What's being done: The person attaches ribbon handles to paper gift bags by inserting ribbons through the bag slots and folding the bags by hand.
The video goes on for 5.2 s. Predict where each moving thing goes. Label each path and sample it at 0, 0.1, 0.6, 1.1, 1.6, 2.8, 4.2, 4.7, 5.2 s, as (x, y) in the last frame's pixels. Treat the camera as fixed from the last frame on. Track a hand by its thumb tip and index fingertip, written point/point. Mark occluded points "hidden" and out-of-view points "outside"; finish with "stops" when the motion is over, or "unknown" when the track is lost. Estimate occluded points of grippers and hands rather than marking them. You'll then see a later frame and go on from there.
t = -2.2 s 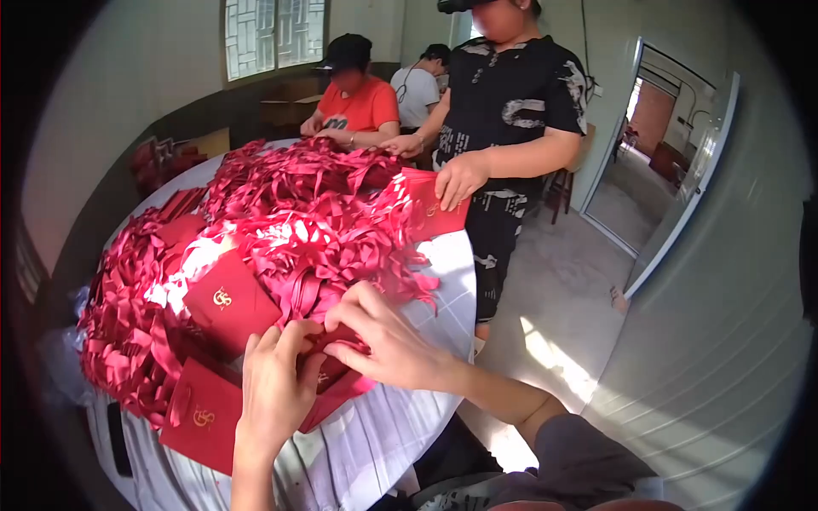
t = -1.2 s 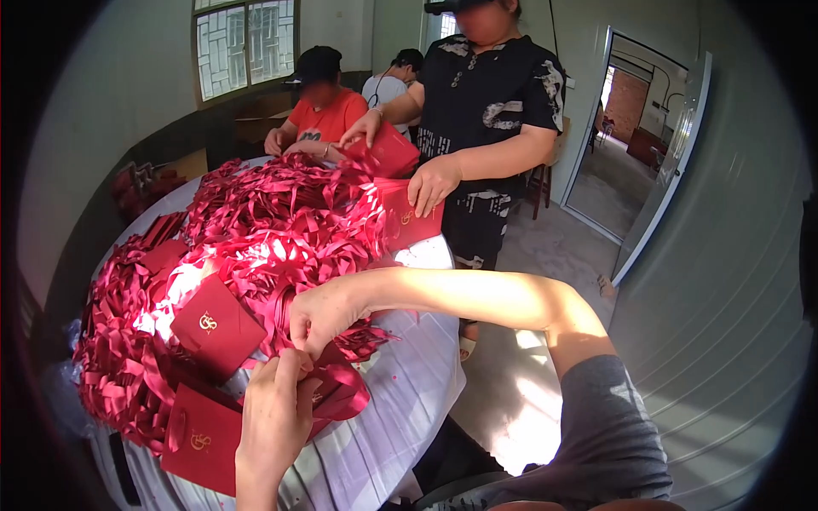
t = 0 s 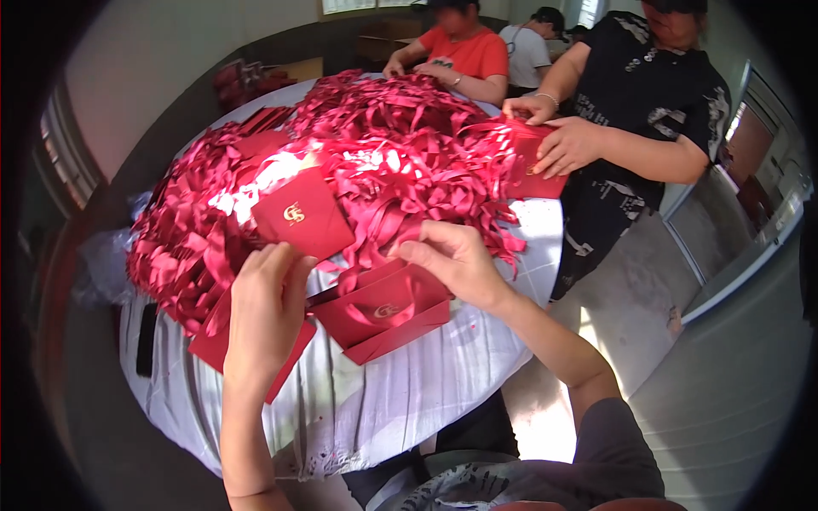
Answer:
red paper gift bag: (383, 310) (382, 313) (380, 347) (388, 367) (389, 377) (390, 373) (386, 363) (384, 360) (395, 388)
red satin ribbon: (386, 313) (380, 316) (368, 310) (369, 339) (372, 339) (377, 331) (377, 323) (374, 321) (397, 342)
left hand: (307, 262)/(297, 269) (317, 273)/(298, 302) (342, 263)/(345, 269) (330, 300)/(329, 309) (328, 295)/(328, 304) (348, 310)/(339, 322) (368, 323)/(359, 301) (362, 319)/(354, 295) (387, 350)/(354, 275)
right hand: (400, 249)/(393, 252) (398, 251)/(389, 250) (388, 259)/(394, 267) (379, 294)/(382, 294) (376, 305)/(393, 310) (382, 308)/(387, 311) (390, 282)/(404, 292) (385, 283)/(394, 294) (386, 295)/(372, 302)

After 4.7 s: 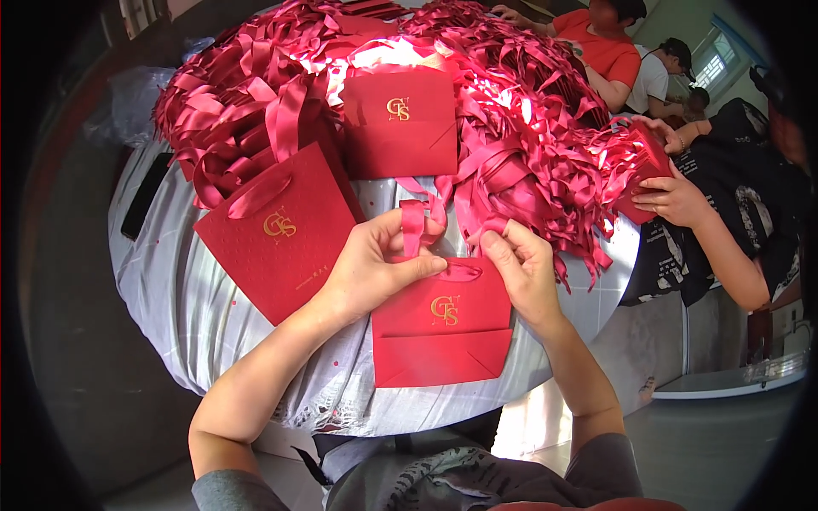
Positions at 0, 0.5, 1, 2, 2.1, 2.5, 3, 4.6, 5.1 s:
red paper gift bag: (442, 321) (448, 361) (452, 381) (446, 390) (446, 389) (445, 393) (463, 389) (469, 402) (492, 264)
red satin ribbon: (450, 271) (468, 307) (476, 323) (498, 293) (496, 294) (496, 299) (474, 295) (499, 285) (387, 211)
left hand: (441, 264)/(439, 230) (456, 313)/(451, 208) (465, 342)/(444, 230) (481, 408)/(513, 353) (481, 408)/(513, 353) (473, 410)/(508, 355) (452, 404)/(501, 353) (473, 369)/(508, 312) (413, 239)/(424, 188)
right hand: (483, 234)/(483, 250) (479, 249)/(454, 247) (473, 239)/(468, 255) (512, 248)/(528, 261) (505, 266)/(522, 269) (502, 271)/(517, 269) (492, 256)/(498, 257) (492, 329)/(503, 318) (411, 292)/(434, 232)

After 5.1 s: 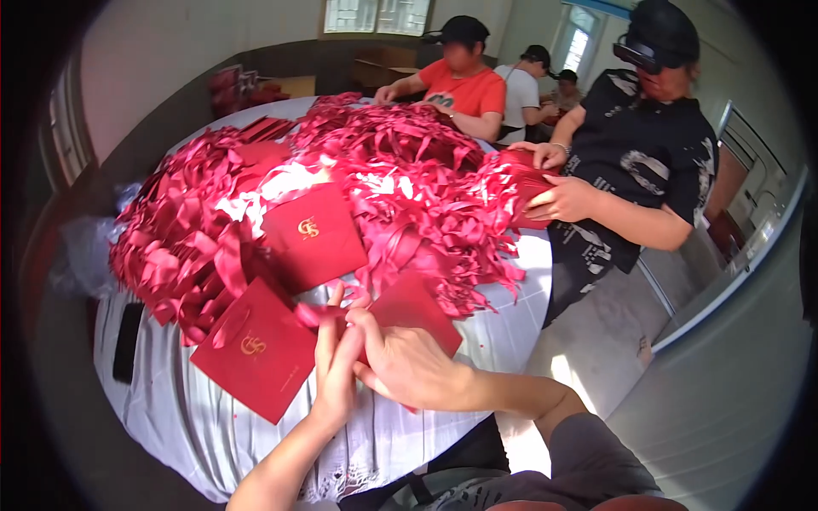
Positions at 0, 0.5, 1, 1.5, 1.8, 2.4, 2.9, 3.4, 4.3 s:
red paper gift bag: (409, 322) (396, 346) (401, 359) (434, 394) (457, 397) (377, 327) (365, 332) (372, 328) (401, 293)
red satin ribbon: (320, 313) (325, 313) (354, 351) (397, 402) (400, 383) (316, 308) hidden hidden (339, 285)
red satin ribbon: (357, 304) (357, 304) (357, 304) (357, 304) (342, 330) (508, 276) (391, 323) (381, 326) (403, 337)
left hand: (343, 326)/(341, 287) (359, 329)/(339, 312) (379, 352)/(377, 326) (414, 429)/(440, 412) (413, 427)/(430, 415) (345, 347)/(347, 324) (326, 329)/(329, 301) (331, 331)/(334, 301) (360, 330)/(379, 291)
right hand: (360, 365)/(357, 316) (393, 306)/(385, 293) (422, 332)/(418, 318) (496, 394)/(485, 387) (340, 336)/(340, 325) (562, 191)/(537, 194) (363, 319)/(367, 312) (355, 324)/(369, 318) (379, 317)/(389, 315)

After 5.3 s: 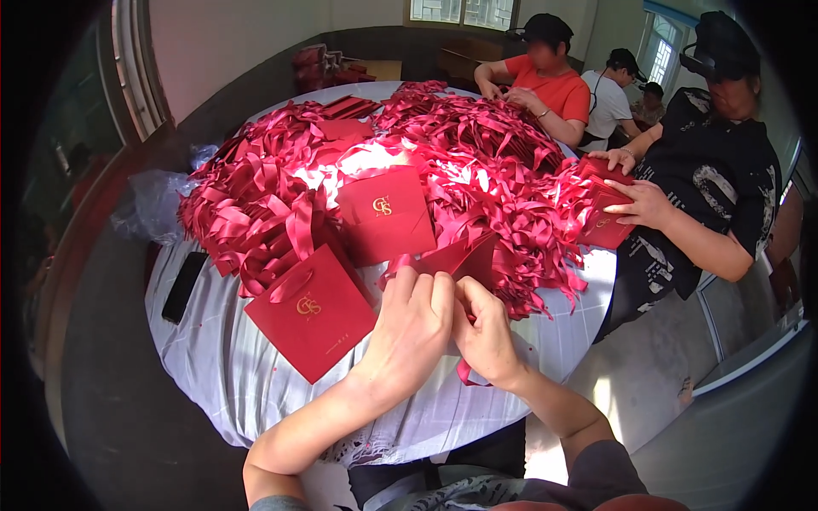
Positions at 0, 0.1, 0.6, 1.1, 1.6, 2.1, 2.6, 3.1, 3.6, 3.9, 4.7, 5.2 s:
red paper gift bag: (454, 275) (455, 273) (457, 269) (457, 281) (446, 287) (455, 282) (448, 300) (461, 299) (453, 309) (464, 305) (459, 289) (460, 295)
red satin ribbon: (399, 266) (400, 264) (398, 266) (407, 264) (400, 256) (404, 258) hidden hidden hidden hidden (416, 263) (411, 259)
red satin ribbon: (465, 370) (466, 372) (470, 370) (471, 371) (463, 365) (454, 318) (482, 370) (480, 369) (462, 368) (456, 349) (476, 316) (485, 334)
left hand: (431, 316)/(443, 284) (429, 320)/(445, 278) (437, 314)/(444, 278) (425, 304)/(436, 271) (408, 295)/(421, 273) (419, 298)/(435, 276) (418, 299)/(429, 266) (425, 307)/(423, 273) (420, 309)/(422, 292) (421, 310)/(434, 293) (437, 309)/(442, 287) (422, 297)/(438, 279)
right hand: (441, 298)/(449, 305) (442, 297)/(448, 305) (440, 294)/(449, 294) (446, 297)/(458, 299) (439, 298)/(452, 301) (437, 297)/(450, 299) (451, 287)/(460, 263) (438, 286)/(449, 285) (417, 271)/(417, 271) (397, 230)/(399, 233) (471, 315)/(477, 302) (533, 362)/(528, 360)

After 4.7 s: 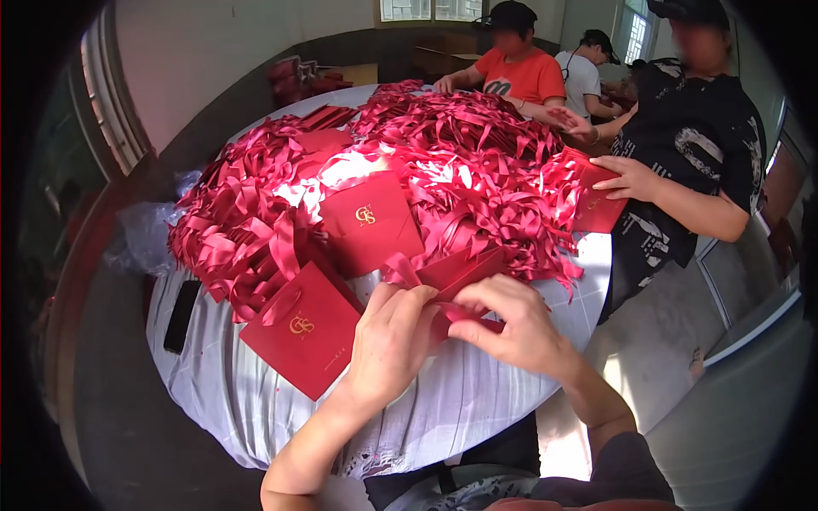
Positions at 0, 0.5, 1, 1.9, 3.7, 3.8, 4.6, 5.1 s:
red paper gift bag: (447, 291) (449, 297) (461, 295) (454, 296) (467, 310) (466, 311) (473, 319) (480, 323)
red satin ribbon: (400, 270) (395, 267) (417, 263) hidden hidden hidden hidden hidden
red satin ribbon: (467, 317) (480, 333) (508, 321) (489, 322) (492, 315) (497, 317) (517, 312) (512, 325)
left hand: (428, 314)/(430, 292) (411, 303)/(424, 284) (418, 300)/(437, 276) (439, 266)/(446, 247) (460, 277)/(472, 263) (462, 278)/(473, 264) (479, 286)/(489, 267) (479, 285)/(486, 268)
right hand: (463, 316)/(467, 303) (533, 356)/(528, 353) (572, 339)/(579, 325) (537, 318)/(522, 278) (505, 301)/(508, 284) (505, 299)/(508, 285) (501, 291)/(513, 296) (507, 291)/(510, 284)

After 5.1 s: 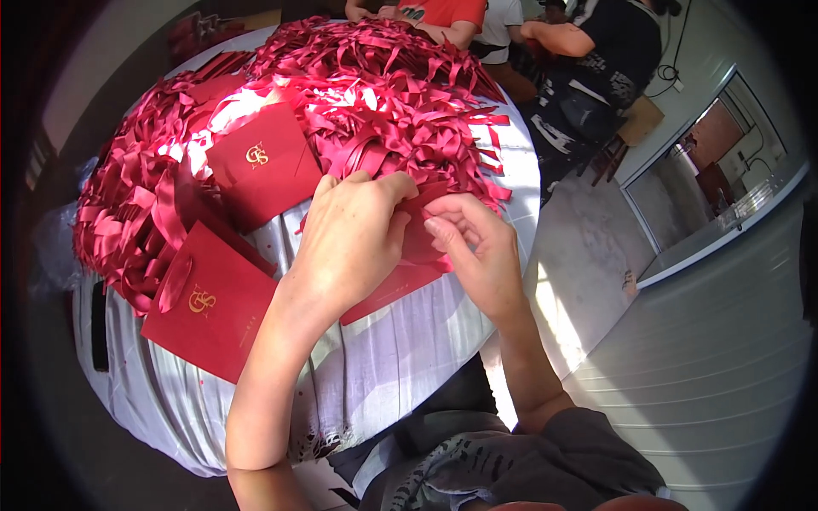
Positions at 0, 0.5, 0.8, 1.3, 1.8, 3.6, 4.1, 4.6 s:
red paper gift bag: (403, 262) (417, 251) (422, 262) (420, 261) (439, 248) (392, 251) (418, 265) (434, 281)
red satin ribbon: (441, 259) (425, 219) (417, 228) (405, 240) (421, 253) (421, 177) (432, 173) (429, 182)
left hand: (394, 216)/(401, 194) (403, 229)/(416, 200) (409, 237)/(418, 209) (397, 242)/(408, 220) (408, 227)/(420, 210) (350, 196)/(357, 156) (422, 236)/(407, 145) (422, 234)/(421, 167)
right hand: (429, 220)/(432, 211) (435, 225)/(443, 197) (436, 226)/(439, 224) (415, 225)/(400, 223) (420, 173)/(410, 177) (435, 145)/(415, 148) (443, 142)/(435, 164) (441, 149)/(428, 172)

